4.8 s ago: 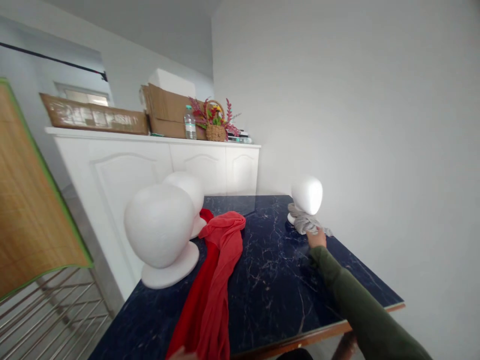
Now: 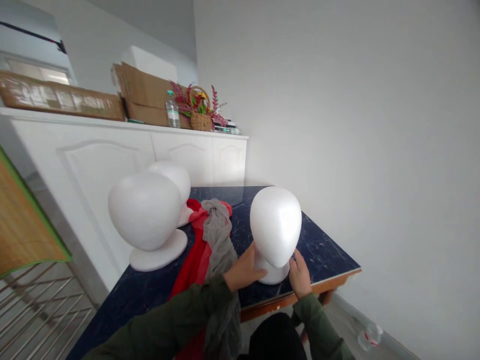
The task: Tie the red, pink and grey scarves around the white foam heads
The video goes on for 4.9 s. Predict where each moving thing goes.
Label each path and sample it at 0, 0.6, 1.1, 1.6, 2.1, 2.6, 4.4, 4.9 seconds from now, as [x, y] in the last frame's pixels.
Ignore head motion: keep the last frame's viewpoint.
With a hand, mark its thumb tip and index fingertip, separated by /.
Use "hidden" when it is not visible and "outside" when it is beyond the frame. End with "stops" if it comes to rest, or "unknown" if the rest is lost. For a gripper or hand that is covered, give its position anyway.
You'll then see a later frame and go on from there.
white foam head: [275, 232] [118, 283] [95, 284] [92, 280] [92, 280] [92, 280] hidden hidden
right hand: [291, 259]/[290, 248] [194, 321]/[180, 284] [177, 327]/[167, 295] [262, 271]/[256, 263] [259, 279]/[251, 270] [260, 280]/[252, 271] [183, 303]/[184, 267] unknown

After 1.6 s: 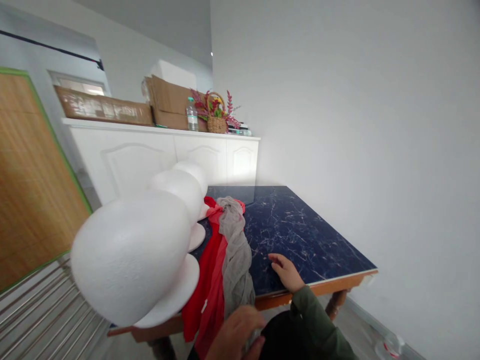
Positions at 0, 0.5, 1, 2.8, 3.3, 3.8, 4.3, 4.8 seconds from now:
white foam head: [137, 258] [137, 258] [137, 258] hidden hidden [297, 223] [289, 225] [289, 222]
right hand: [274, 264]/[268, 256] [272, 271]/[264, 263] [272, 272]/[265, 264] [205, 284]/[205, 253] unknown

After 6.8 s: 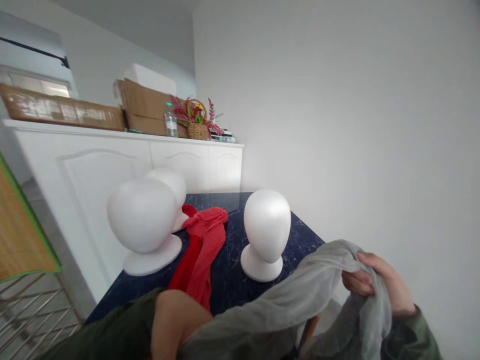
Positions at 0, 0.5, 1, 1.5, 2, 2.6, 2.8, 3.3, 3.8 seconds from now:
white foam head: [266, 233] [266, 233] [266, 233] [266, 233] [266, 233] [270, 226] [278, 218] [284, 186] [283, 188]
grey scarf: [311, 280] [269, 176] [264, 270] [286, 282] [273, 282] [272, 278] [277, 271] [286, 220] [284, 220]
right hand: [357, 253]/[369, 281] [303, 182]/[303, 186] [283, 270]/[282, 260] [273, 275]/[268, 274] [295, 266]/[295, 266] [285, 263]/[279, 255] [289, 252]/[283, 245] [294, 210]/[291, 207] [291, 216]/[293, 211]

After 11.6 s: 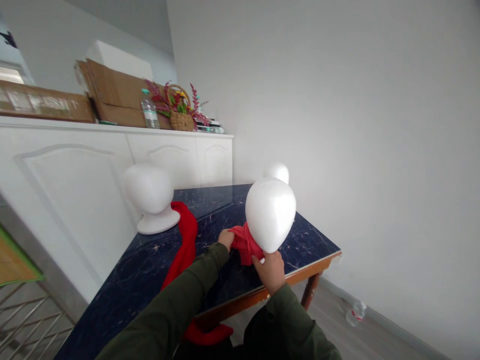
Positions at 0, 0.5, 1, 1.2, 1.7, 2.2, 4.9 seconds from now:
white foam head: [270, 216] [286, 209] [290, 195] [289, 195] [291, 198] stops
pink scarf: [246, 243] [268, 233] [278, 217] [276, 218] [278, 222] stops
red scarf: [185, 250] [185, 250] [185, 250] [185, 250] [185, 250] [201, 260] hidden
left hand: [240, 231]/[242, 232] [265, 223]/[266, 224] unknown
right hand: [255, 257]/[260, 252] [274, 241]/[277, 245] [284, 222]/[287, 223] [283, 222]/[289, 222] [295, 248]/[298, 248] [226, 262]/[221, 266] unknown

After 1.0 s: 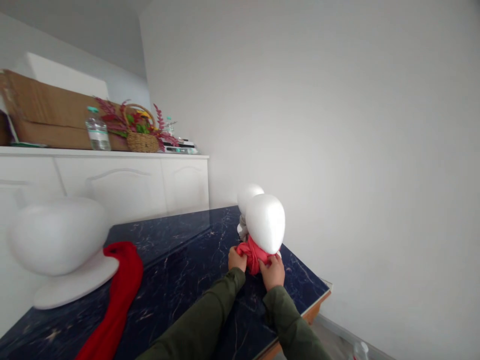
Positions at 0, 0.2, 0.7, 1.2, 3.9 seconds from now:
red scarf: [120, 300] [120, 300] [120, 300] outside hidden
right hand: [261, 260]/[265, 260] [260, 260]/[268, 260] [274, 300]/[279, 299] outside unknown

